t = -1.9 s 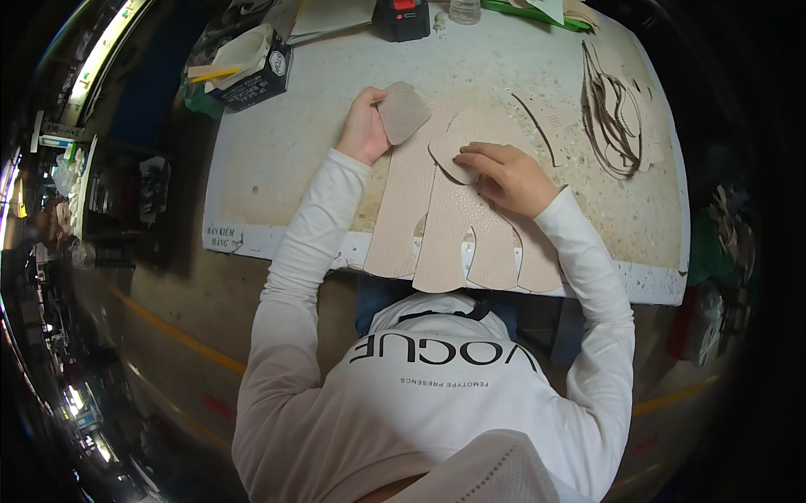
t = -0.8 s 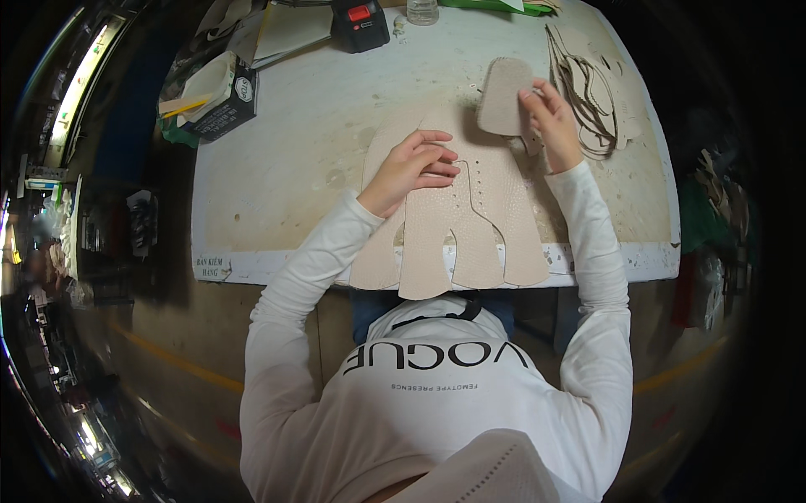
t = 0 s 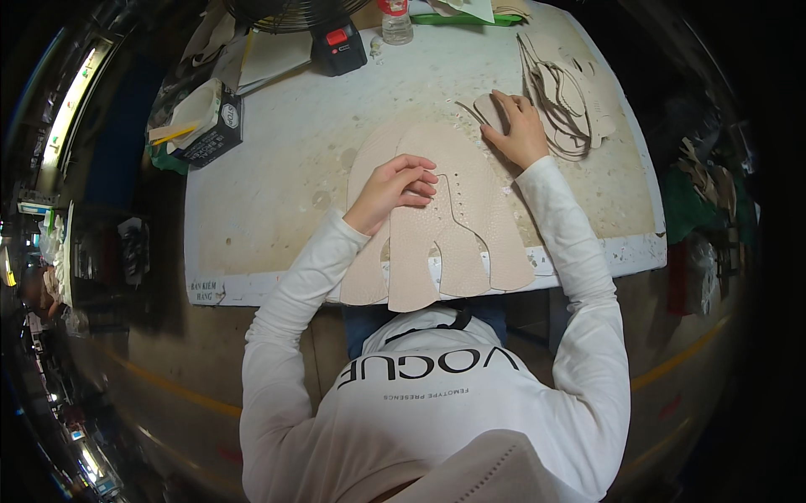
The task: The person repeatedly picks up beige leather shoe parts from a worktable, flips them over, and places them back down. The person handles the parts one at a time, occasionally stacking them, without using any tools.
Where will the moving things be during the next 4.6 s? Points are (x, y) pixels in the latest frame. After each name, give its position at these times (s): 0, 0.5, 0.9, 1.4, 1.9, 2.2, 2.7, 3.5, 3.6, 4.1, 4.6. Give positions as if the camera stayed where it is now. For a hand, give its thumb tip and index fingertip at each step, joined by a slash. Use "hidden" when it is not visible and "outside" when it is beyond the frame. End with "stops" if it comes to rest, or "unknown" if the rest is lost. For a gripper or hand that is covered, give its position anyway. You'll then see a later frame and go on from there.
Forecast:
left hand: (420, 169)/(430, 168) (420, 473)/(441, 471) (425, 457)/(426, 450) outside outside outside outside outside outside (356, 88)/(357, 63) (401, 126)/(431, 139)
right hand: (486, 128)/(497, 93) (475, 121)/(472, 97) (469, 127)/(463, 106) (452, 152)/(441, 128) (452, 151)/(440, 127) (451, 145)/(442, 119) (445, 127)/(447, 120) (444, 130)/(450, 115) (443, 130)/(448, 115) (452, 114)/(442, 112) (455, 123)/(433, 134)

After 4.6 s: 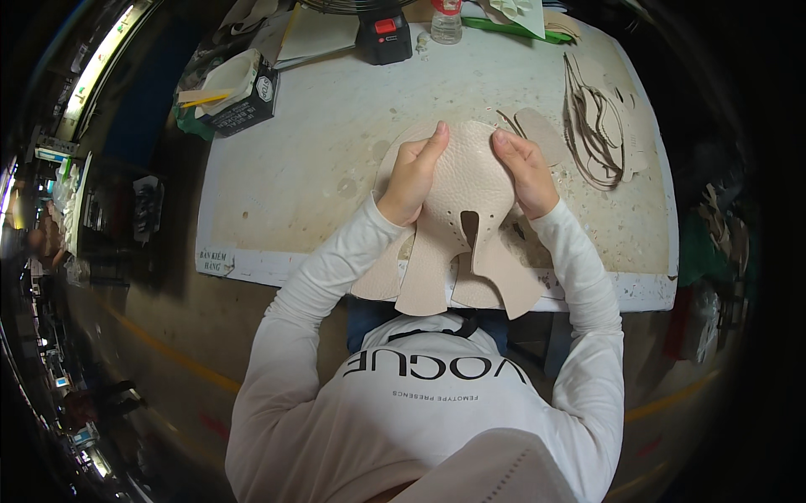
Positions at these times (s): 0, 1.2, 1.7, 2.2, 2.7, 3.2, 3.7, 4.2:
beige leather shoe upper: (469, 211) (464, 213) (460, 220) (458, 224) (439, 228) (434, 229) (436, 231) (464, 222)
left hand: (440, 128)/(467, 145) (445, 128)/(461, 151) (436, 126)/(456, 151) (450, 120)/(445, 148) (431, 101)/(422, 124) (418, 93)/(410, 117) (412, 90)/(407, 113) (463, 103)/(455, 116)
right hand: (495, 133)/(471, 140) (473, 149)/(463, 146) (485, 138)/(457, 159) (466, 151)/(469, 161) (426, 145)/(432, 152) (443, 204)/(442, 194) (473, 296)/(468, 294) (525, 356)/(518, 356)

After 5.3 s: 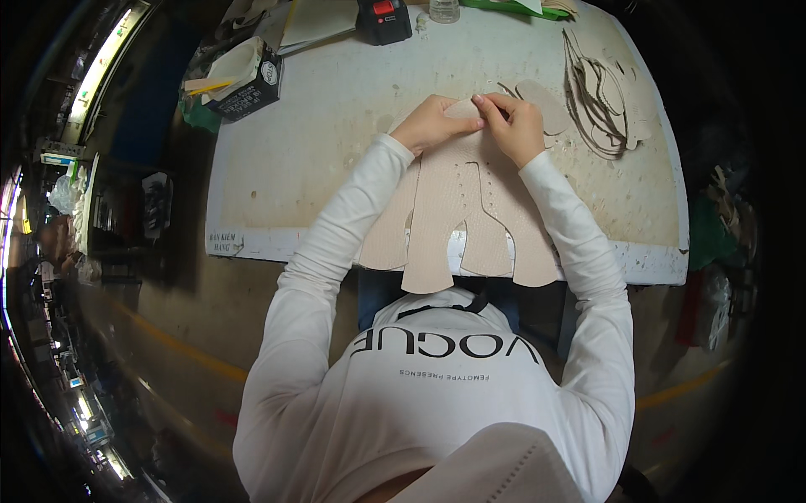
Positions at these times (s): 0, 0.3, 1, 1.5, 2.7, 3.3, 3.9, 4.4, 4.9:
beige leather shoe upper: (475, 189) (489, 184) (481, 186) (476, 179) (541, 219) stops
beige leather shoe upper: (393, 214) (393, 214) (393, 214) (393, 214) (407, 75) (468, 200) (470, 196) (474, 197) (455, 203)
left hand: (481, 126)/(481, 121) (482, 169)/(487, 161) (448, 262)/(456, 259) (426, 305)/(433, 304) (355, 29)/(376, 50) (460, 121)/(469, 144) (446, 117)/(474, 145) (450, 117)/(473, 145) (446, 108)/(440, 127)
right hand: (477, 99)/(480, 101) (496, 81)/(501, 87) (492, 75)/(500, 81) (483, 78)/(487, 79) (526, 97)/(519, 89) (487, 120)/(475, 122) (499, 116)/(468, 142) (501, 109)/(468, 136) (443, 129)/(449, 126)

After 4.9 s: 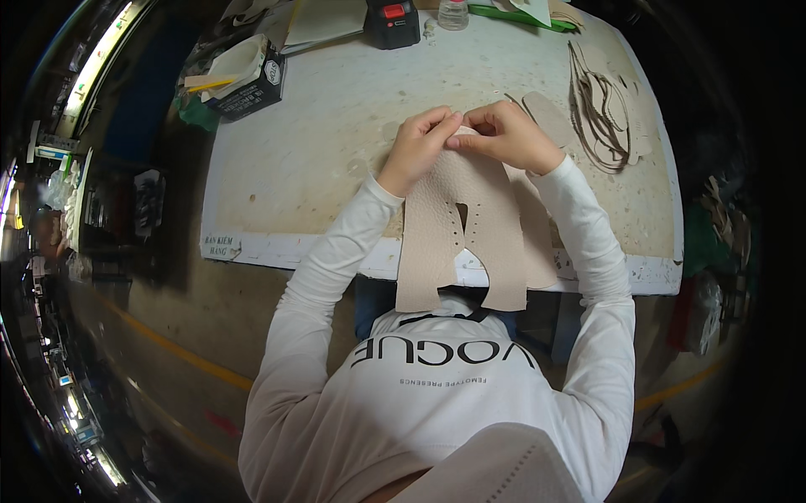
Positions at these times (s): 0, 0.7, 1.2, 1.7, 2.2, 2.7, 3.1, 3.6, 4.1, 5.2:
beige leather shoe upper: (534, 226) (534, 226) (534, 226) (534, 226) (534, 226) (534, 226) (534, 226) (534, 226) (534, 226) (491, 183)
beige leather shoe upper: (462, 214) (427, 195) (430, 199) (444, 195) (471, 200) (474, 210) (498, 202) (506, 195) (503, 198) (465, 191)
left hand: (456, 118)/(449, 137) (398, 84)/(391, 100) (398, 82)/(393, 101) (411, 75)/(408, 97) (479, 118)/(489, 116) (488, 150)/(482, 146) (484, 208)/(483, 195) (469, 264)/(471, 257) (440, 302)/(449, 299) (422, 173)/(421, 148)
right hand: (452, 139)/(457, 135) (431, 179)/(438, 181) (467, 253)/(482, 257) (521, 328)/(518, 331) (521, 121)/(509, 114) (485, 115)/(487, 119) (511, 99)/(514, 107) (518, 96)/(523, 103) (507, 104)/(517, 110) (521, 174)/(502, 135)

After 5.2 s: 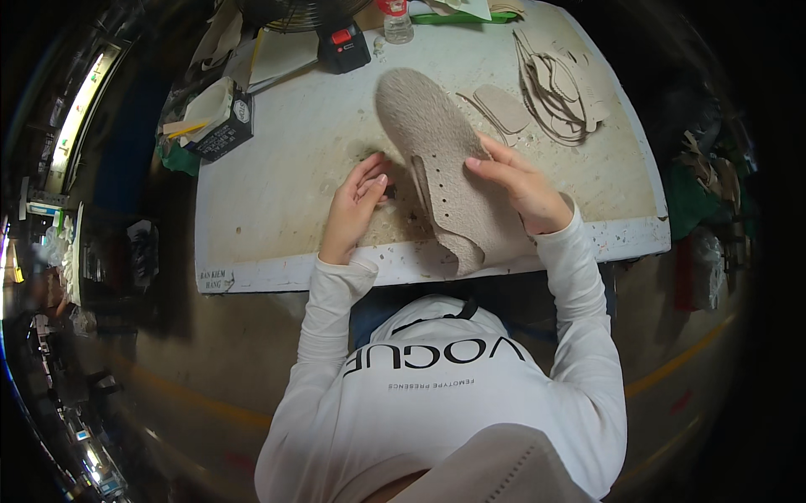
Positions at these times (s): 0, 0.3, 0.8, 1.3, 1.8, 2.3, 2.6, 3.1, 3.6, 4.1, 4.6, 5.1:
beige leather shoe tongue: (502, 108) (502, 108) (502, 108) (502, 108) (502, 108) (494, 95) (413, 106) (435, 106) (450, 45) (445, 40) stops
beige leather shoe upper: (447, 176) (437, 146) (450, 172) (428, 157) (428, 177) (428, 177) (428, 176) (440, 162) (464, 84) (457, 73) stops
beige leather shoe upper: (426, 189) (409, 153) (390, 172) (413, 177) (424, 181) (424, 181) (424, 180) (437, 166) (462, 87) (455, 76) stops
thin beige leather strip: (484, 114) (484, 114) (484, 114) (484, 114) (484, 114) (475, 96) (400, 129) (427, 136) (442, 64) (438, 53) stops
left hand: (387, 181)/(384, 159) (370, 199)/(374, 178) (400, 195)/(390, 168) (381, 204)/(379, 171) (374, 192)/(367, 158) (392, 137)/(375, 120) (386, 102)/(396, 112) (421, 120)/(412, 92) (377, 104)/(382, 101) stops
right hand: (472, 160)/(451, 129) (489, 122)/(467, 97) (500, 177)/(488, 148) (489, 160)/(474, 127) (490, 138)/(490, 115) (498, 113)/(498, 105) (443, 130)/(426, 113) (449, 121)/(453, 92) (460, 49)/(467, 30) (463, 40)/(467, 27) (563, 103)/(576, 75) (579, 100)/(577, 76)

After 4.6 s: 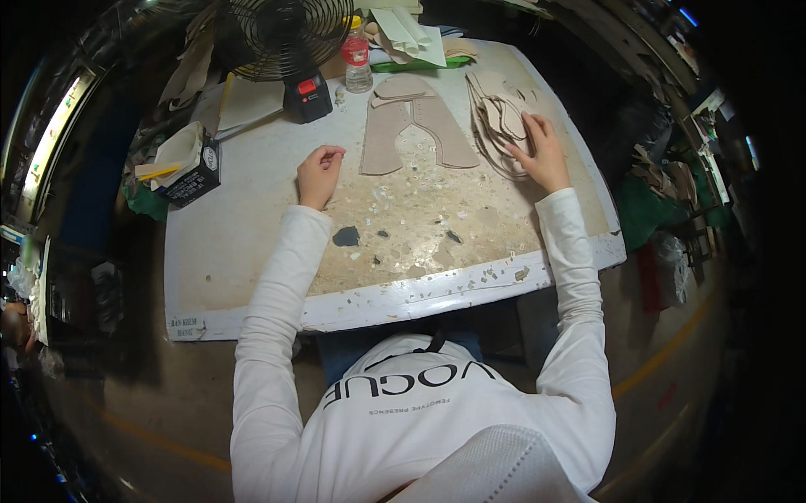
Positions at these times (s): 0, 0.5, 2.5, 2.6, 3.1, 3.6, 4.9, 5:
beige leather shoe upper: hidden hidden (460, 222) (460, 223) (459, 219) (499, 235) (327, 312) (327, 312)
beige leather shoe upper: hidden hidden (395, 244) (395, 244) (402, 230) (461, 228) (374, 269) (374, 269)
beige leather shoe tongue: hidden hidden hidden hidden hidden hidden (359, 244) (348, 261)
left hand: (337, 155)/(341, 152) (337, 156)/(340, 153) (399, 219)/(396, 184) (397, 214)/(391, 180) (413, 215)/(402, 182) (442, 221)/(447, 204) (355, 257)/(353, 198) (345, 286)/(363, 258)
right hand: (512, 141)/(524, 113) (527, 136)/(526, 113) (478, 169)/(478, 150) (483, 168)/(483, 150) (471, 170)/(462, 158) (481, 180)/(470, 171) (417, 260)/(374, 250) (417, 279)/(377, 275)

